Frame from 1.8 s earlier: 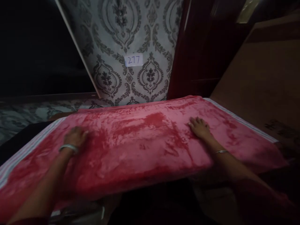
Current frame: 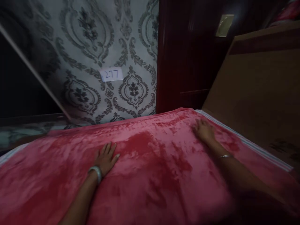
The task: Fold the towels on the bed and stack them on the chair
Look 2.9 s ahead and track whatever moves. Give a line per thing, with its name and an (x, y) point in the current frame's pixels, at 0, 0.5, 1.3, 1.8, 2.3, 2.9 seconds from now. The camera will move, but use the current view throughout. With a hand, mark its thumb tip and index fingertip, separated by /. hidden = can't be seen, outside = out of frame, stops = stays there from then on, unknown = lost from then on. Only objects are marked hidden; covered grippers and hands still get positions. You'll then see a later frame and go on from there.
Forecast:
pink-red plush towel: (145, 169) (147, 167) (140, 184) (137, 187) (137, 181) (135, 182)
left hand: (117, 154)/(115, 144) (117, 160)/(115, 150) (58, 187)/(66, 175) (79, 183)/(83, 176) (97, 174)/(96, 177) (94, 169)/(94, 171)
right hand: (195, 125)/(196, 120) (163, 144)/(161, 138) (157, 159)/(155, 150) (145, 161)/(144, 156) (124, 165)/(123, 168) (100, 175)/(102, 164)

